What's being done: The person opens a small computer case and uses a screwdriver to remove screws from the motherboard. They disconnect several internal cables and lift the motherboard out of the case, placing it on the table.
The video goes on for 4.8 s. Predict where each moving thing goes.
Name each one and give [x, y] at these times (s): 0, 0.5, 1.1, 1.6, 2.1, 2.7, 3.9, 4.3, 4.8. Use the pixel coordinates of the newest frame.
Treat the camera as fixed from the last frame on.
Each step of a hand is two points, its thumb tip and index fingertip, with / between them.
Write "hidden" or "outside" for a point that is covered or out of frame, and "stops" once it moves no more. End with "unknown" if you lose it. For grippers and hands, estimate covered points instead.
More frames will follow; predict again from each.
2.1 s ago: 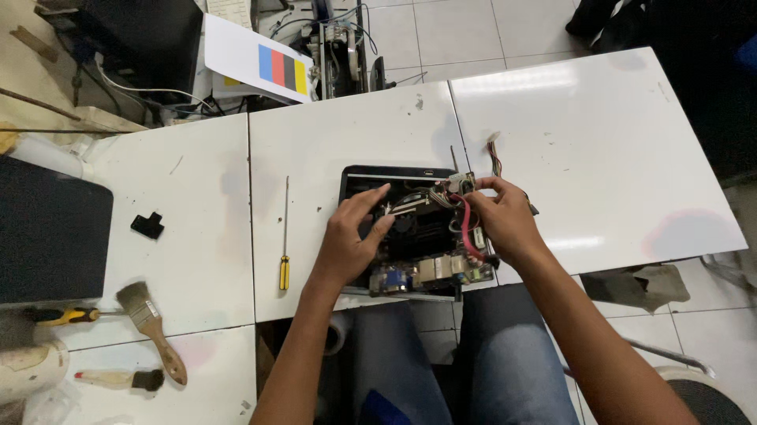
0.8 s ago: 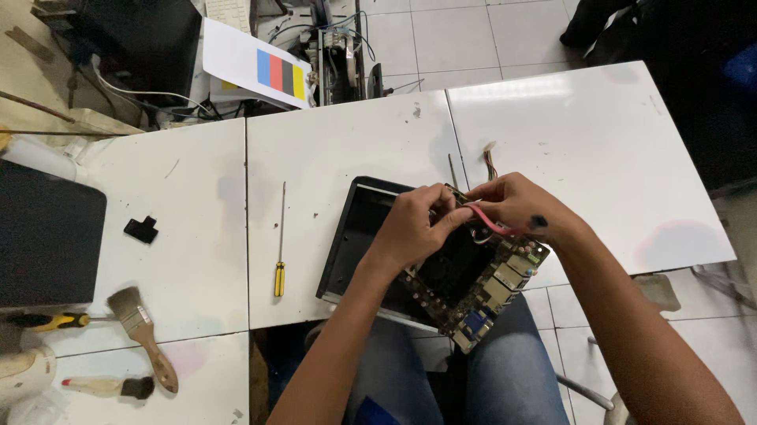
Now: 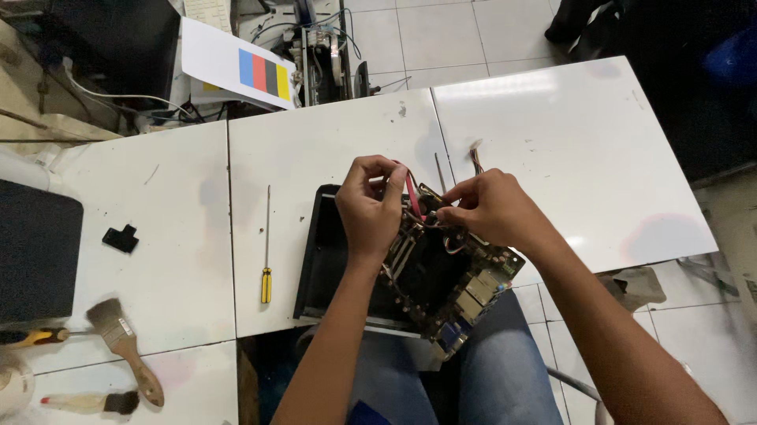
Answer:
computer motherboard: [450, 272] [443, 278] [448, 282] [448, 278] [464, 263] [446, 241] [411, 238] [427, 236] [462, 238]
small black computer case: [367, 260] [367, 260] [367, 260] [367, 260] [367, 260] [384, 282] [391, 306] stops
red SATA cable: [410, 187] [417, 222] [390, 176] [425, 222] [378, 200] [431, 233] stops
left hand: [403, 168]/[396, 165] [409, 200]/[410, 198] [420, 199]/[422, 203] [427, 209]/[413, 207] [405, 225]/[368, 153] [398, 222]/[382, 199] [384, 231]/[375, 215] [393, 205]/[391, 199] [401, 200]/[381, 170]
right hand: [443, 216]/[442, 207] [440, 221]/[439, 213] [442, 223]/[441, 215] [452, 223]/[449, 217] [444, 203]/[439, 193] [437, 216]/[429, 194] [413, 240]/[406, 221] [431, 215]/[422, 207] [440, 188]/[438, 192]

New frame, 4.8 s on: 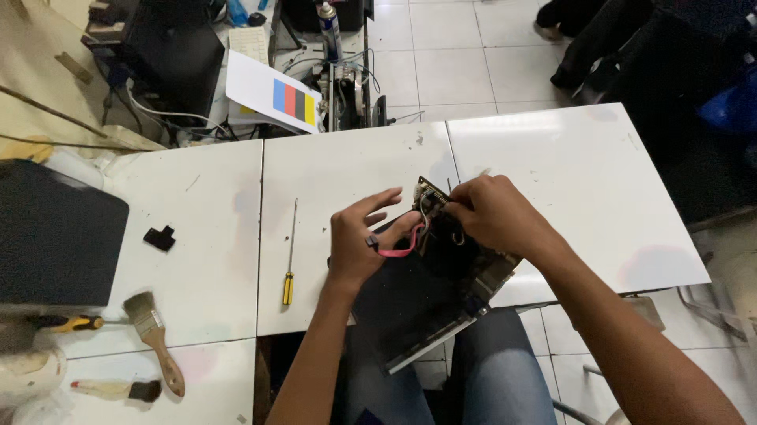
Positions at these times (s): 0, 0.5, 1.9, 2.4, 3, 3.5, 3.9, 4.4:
computer motherboard: [466, 250] [465, 250] [429, 269] [426, 277] [423, 273] stops
small black computer case: [408, 295] [386, 283] [408, 263] stops
red SATA cable: [401, 253] [401, 253] [401, 253] [401, 253] [401, 253] [401, 253] [455, 209] [432, 248]
left hand: [414, 213]/[398, 188] [333, 255]/[342, 223] [433, 207]/[437, 209] [431, 215]/[433, 213] [427, 212]/[421, 213] [431, 213]/[419, 212] [411, 206]/[402, 203] [451, 201]/[433, 211]
right hand: [448, 205]/[446, 209] [468, 203]/[467, 206] [449, 233]/[444, 232] [441, 230]/[441, 226] stops

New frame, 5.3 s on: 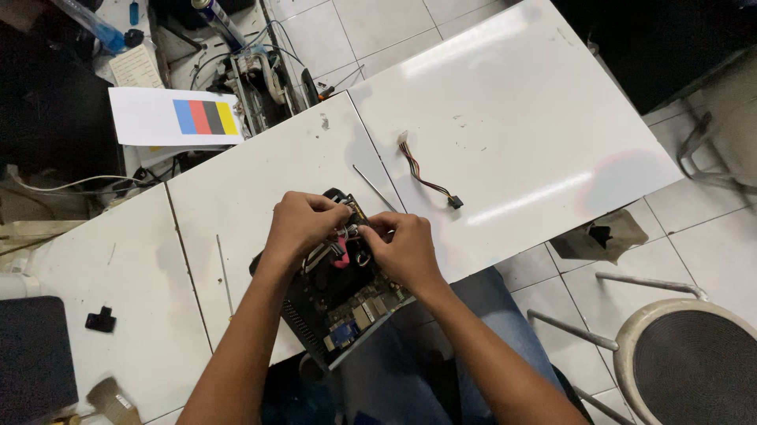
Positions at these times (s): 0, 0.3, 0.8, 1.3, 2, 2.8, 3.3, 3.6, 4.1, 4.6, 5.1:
computer motherboard: [350, 283] [354, 282] [345, 274] [347, 278] [343, 273] [351, 271] [352, 270] [353, 269] [348, 272] [352, 272] [357, 269]
red SATA cable: [342, 257] [342, 257] [313, 253] [345, 257] [313, 249] [333, 252] [319, 242] [324, 259] [332, 254] [335, 242] [345, 239]
left hand: [346, 212]/[344, 215] [341, 208]/[343, 217] [314, 207]/[315, 222] [355, 208]/[344, 218] [308, 202]/[311, 216] [341, 245]/[331, 224] [341, 228]/[330, 234] [339, 235]/[325, 254] [324, 241]/[303, 225] [339, 231]/[338, 225] [347, 232]/[351, 216]

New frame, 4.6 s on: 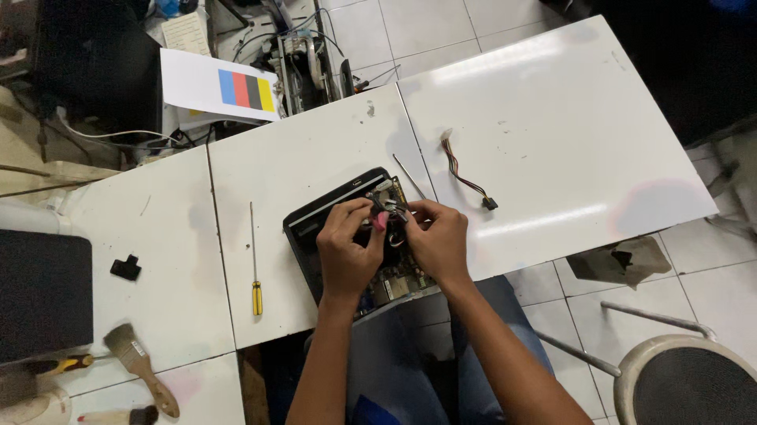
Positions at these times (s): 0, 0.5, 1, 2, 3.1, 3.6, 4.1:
red SATA cable: [381, 221] [386, 221] [388, 229] [421, 183] [409, 221] [393, 224] [391, 203]
left hand: [385, 211]/[384, 206] [387, 215]/[394, 200] [387, 219]/[384, 204] [322, 213]/[324, 213] [385, 226]/[383, 209] stops
right hand: [404, 214]/[401, 209] [405, 215]/[403, 208] [409, 214]/[400, 195] [388, 207]/[389, 208] [397, 217]/[402, 218] [395, 202]/[401, 217] [391, 205]/[395, 212]

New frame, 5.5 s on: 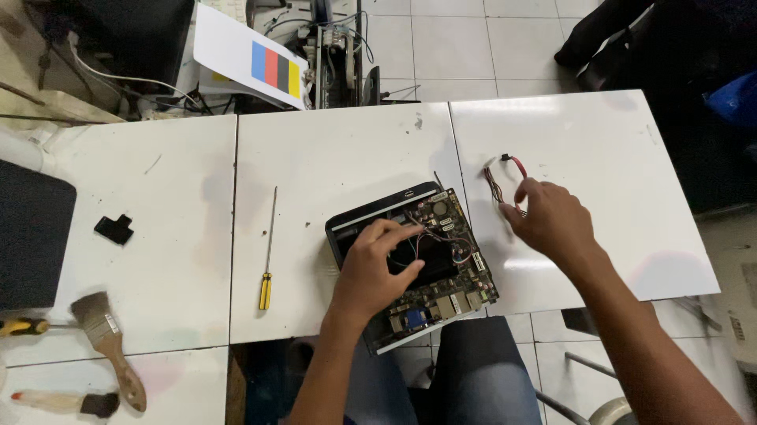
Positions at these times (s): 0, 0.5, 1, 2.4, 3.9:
left hand: [418, 256]/[418, 220] [405, 217]/[420, 205] [418, 206]/[411, 188] [429, 203]/[426, 217] [420, 296]/[406, 252]
right hand: [503, 213]/[514, 207] [451, 226]/[449, 224] [443, 227]/[425, 225] [448, 208]/[454, 202] [459, 216]/[462, 216]

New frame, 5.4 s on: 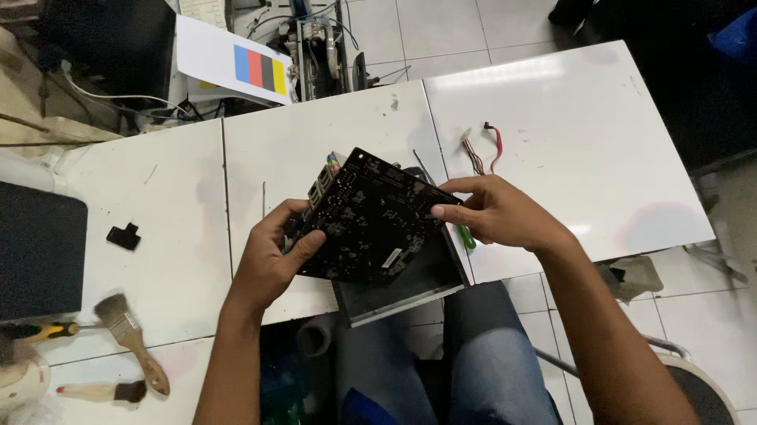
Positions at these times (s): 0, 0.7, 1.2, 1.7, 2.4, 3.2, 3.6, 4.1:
computer motherboard: [371, 218] [362, 208] [345, 208] [304, 227] [270, 281] [326, 267] [327, 223] [356, 258]
small black computer case: [395, 262] [395, 262] [395, 262] [395, 262] [394, 250] [406, 252] [380, 260] [376, 238]
left hand: [321, 233]/[323, 220] [301, 215]/[305, 207] [272, 217]/[285, 206] [256, 240]/[283, 222] [249, 275]/[268, 267] [261, 249]/[283, 235] [297, 251]/[288, 216] [351, 285]/[356, 286]
right hand: [439, 209]/[431, 208] [435, 191]/[420, 174] [432, 177]/[413, 174] [364, 224]/[355, 193] [364, 228]/[356, 192] [356, 227]/[338, 223] [382, 202]/[394, 211] [398, 238]/[390, 241]

